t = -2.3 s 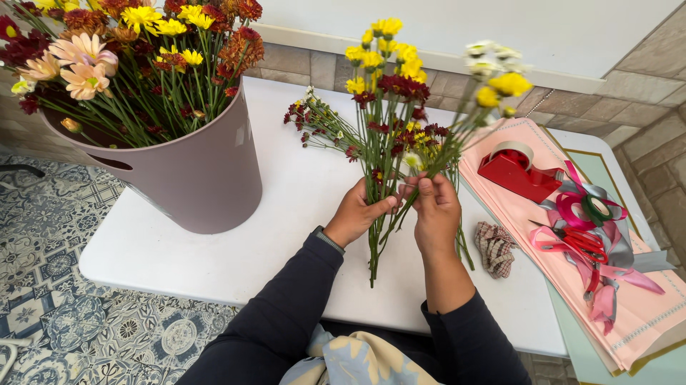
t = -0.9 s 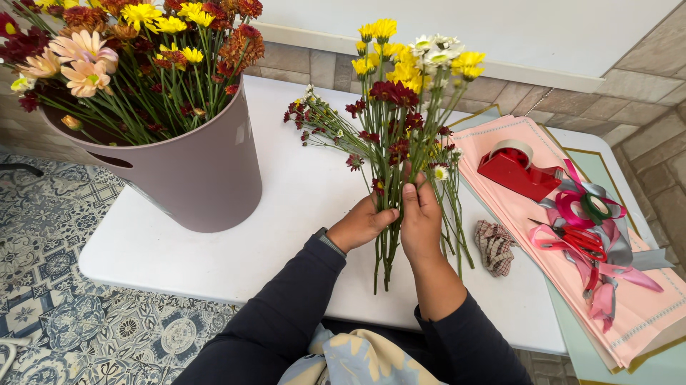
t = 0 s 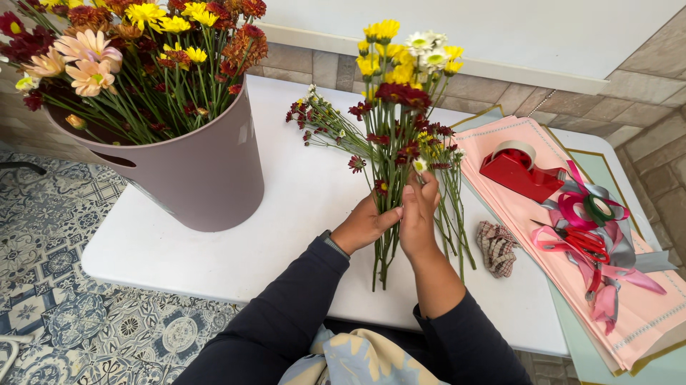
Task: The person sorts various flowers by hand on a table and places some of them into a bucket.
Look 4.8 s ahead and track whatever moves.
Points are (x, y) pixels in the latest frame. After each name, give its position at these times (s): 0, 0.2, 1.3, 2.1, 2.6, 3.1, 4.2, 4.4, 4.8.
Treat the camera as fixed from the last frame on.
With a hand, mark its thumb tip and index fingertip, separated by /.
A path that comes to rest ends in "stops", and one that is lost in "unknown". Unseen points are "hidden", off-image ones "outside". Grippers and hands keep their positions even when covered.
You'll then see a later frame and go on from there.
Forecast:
bunch of yellow, burgundy and white flowers: (397, 139) (397, 139) (364, 136) (379, 135) (400, 135) (415, 139) (387, 116) (392, 117) (371, 136)
left hand: (405, 205)/(409, 181) (401, 202)/(398, 175) (351, 183)/(364, 165) (383, 189)/(386, 173) (394, 194)/(391, 165) (399, 198)/(390, 172) (402, 178)/(388, 162) (408, 174)/(396, 173) (390, 167)/(390, 180)
right hand: (410, 188)/(408, 170) (419, 187)/(413, 171) (386, 215)/(405, 200) (420, 202)/(401, 196) (408, 201)/(412, 176) (415, 207)/(403, 190) (375, 222)/(373, 201) (379, 221)/(373, 219) (371, 218)/(374, 205)

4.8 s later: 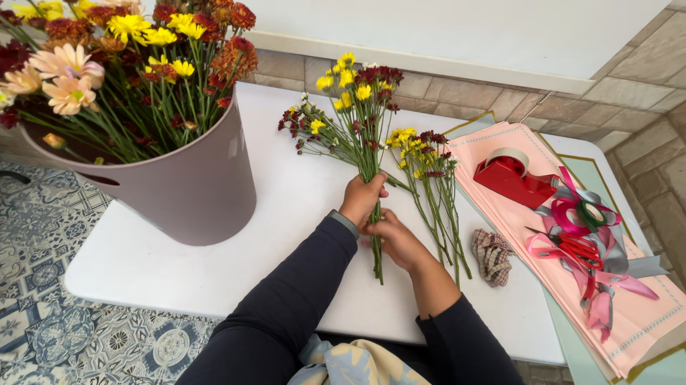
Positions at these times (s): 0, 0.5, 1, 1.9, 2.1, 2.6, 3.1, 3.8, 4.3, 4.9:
bunch of yellow, burgundy and white flowers: (364, 144) (358, 162) (361, 173) (345, 168) (335, 164) (349, 161) (373, 154) (457, 148) (500, 156) (496, 146)
strip of clear tape: hidden hidden hidden hidden hidden hidden hidden hidden (528, 176) (546, 178)
left hand: (384, 175)/(384, 189) (381, 165)/(348, 169) (366, 140)/(353, 158) (366, 184)/(352, 181) (358, 181)/(345, 177) (372, 175)/(357, 168) (392, 180)/(372, 170) (475, 177)/(455, 165) (518, 183)/(494, 169) (516, 165)/(487, 153)
right hand: (365, 227)/(368, 213) (370, 213)/(365, 229) (370, 222)/(365, 235) (351, 227)/(353, 238) (357, 240)/(359, 248) (369, 231)/(366, 249) (378, 229)/(375, 242) (553, 177)/(549, 172) (537, 176)/(534, 179) (558, 176)/(562, 179)

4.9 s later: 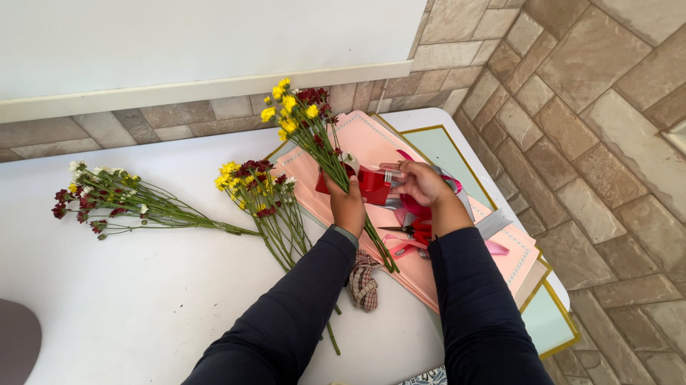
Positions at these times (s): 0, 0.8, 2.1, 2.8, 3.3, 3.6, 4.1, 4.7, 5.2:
bunch of yellow, burgundy and white flowers: (327, 158) (331, 159) (292, 157) (311, 164) (293, 155) (296, 157) (286, 157) (296, 158) (281, 168)
strip of clear tape: (388, 174) (392, 182) (334, 233) (345, 233) hidden hidden hidden hidden hidden
left hand: (351, 174)/(323, 166) (354, 182)/(329, 171) (320, 187)/(292, 177) (331, 198)/(312, 185) (317, 191)/(295, 173) (319, 193)/(297, 178) (313, 194)/(286, 180) (315, 191)/(293, 176) (306, 193)/(286, 185)
right hand: (398, 168)/(401, 171) (394, 180)/(394, 187) (330, 235)/(339, 229) (347, 237)/(341, 241) (364, 227)/(361, 217) (353, 244)/(352, 236) (325, 249)/(337, 238) (342, 230)/(321, 230) (346, 224)/(351, 217)

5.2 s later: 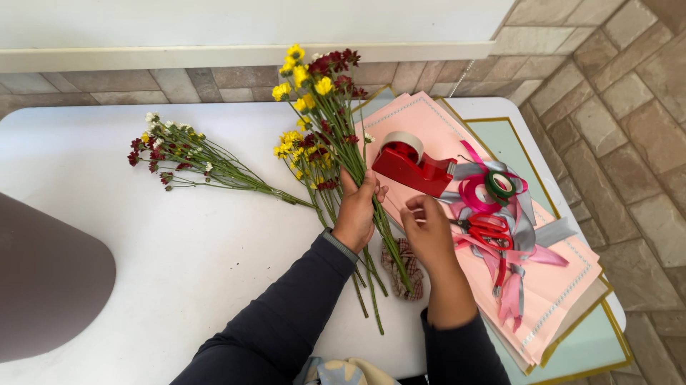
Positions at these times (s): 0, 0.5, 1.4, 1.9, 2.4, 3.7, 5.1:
bunch of yellow, burgundy and white flowers: (343, 144) (345, 152) (349, 155) (349, 155) (363, 163) (368, 160) (358, 155)
left hand: (367, 173)/(344, 162) (373, 182)/(352, 165) (378, 175)/(364, 163) (379, 174)/(367, 167) (391, 181)/(380, 176) (394, 183)/(381, 172) (386, 179)/(377, 177)
right hand: (402, 211)/(408, 204) (377, 234)/(377, 239) (378, 240)/(377, 238) (408, 218)/(392, 216) (400, 230)/(395, 235) (398, 257)/(388, 250) (398, 243)/(390, 240)

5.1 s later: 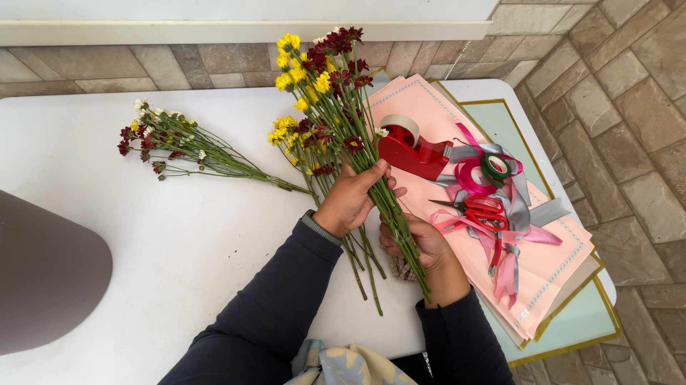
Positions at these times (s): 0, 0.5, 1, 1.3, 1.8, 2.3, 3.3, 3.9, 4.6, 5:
bunch of yellow, burgundy and white flowers: (354, 139) (339, 137) (333, 135) (343, 134) (331, 144) (261, 165) (290, 154) (282, 141) (349, 130) (358, 131)
left hand: (383, 163)/(374, 161) (372, 157)/(365, 153) (370, 156)/(362, 156) (377, 159)/(367, 153) (361, 169)/(309, 137) (290, 174)/(237, 170) (315, 172)/(313, 173) (308, 149)/(310, 149) (371, 139)/(366, 144) (380, 144)/(375, 150)
right hand: (396, 227)/(388, 225) (419, 207)/(420, 196) (391, 225)/(408, 207) (384, 233)/(387, 219) (357, 245)/(354, 246) (323, 248)/(320, 220) (313, 229)/(309, 233) (434, 156)/(433, 148) (438, 146)/(435, 151) (464, 144)/(466, 156)

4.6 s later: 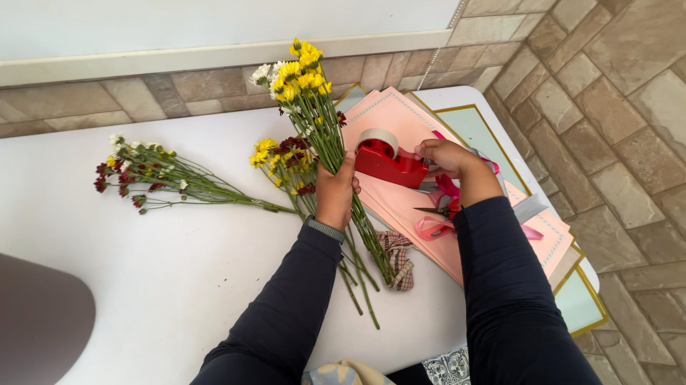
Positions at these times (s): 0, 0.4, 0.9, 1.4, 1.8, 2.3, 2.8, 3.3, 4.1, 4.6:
bunch of yellow, burgundy and white flowers: (327, 144) (336, 145) (335, 146) (321, 143) (327, 146) (303, 146) (297, 149) (309, 136) (334, 141) (355, 149)
strip of clear tape: hidden (425, 158) (421, 161) (405, 176) (387, 192) (357, 218) (363, 219) (366, 219) (367, 216) (357, 245)
left hand: (349, 151)/(345, 157) (358, 155)/(355, 162) (358, 157)/(355, 164) (345, 153)/(344, 160) (351, 155)/(345, 162) (329, 154)/(324, 159) (321, 151)/(318, 158) (334, 148)/(329, 151) (356, 154)/(348, 160) (369, 158)/(371, 170)
right hand: (416, 152)/(413, 157) (440, 148)/(443, 159) (425, 162)/(423, 168) (442, 170)/(446, 175) (384, 234)/(400, 231) (358, 225)/(375, 222) (351, 220)/(366, 226) (364, 224)/(372, 220) (364, 221)/(377, 220) (362, 239)/(355, 237)

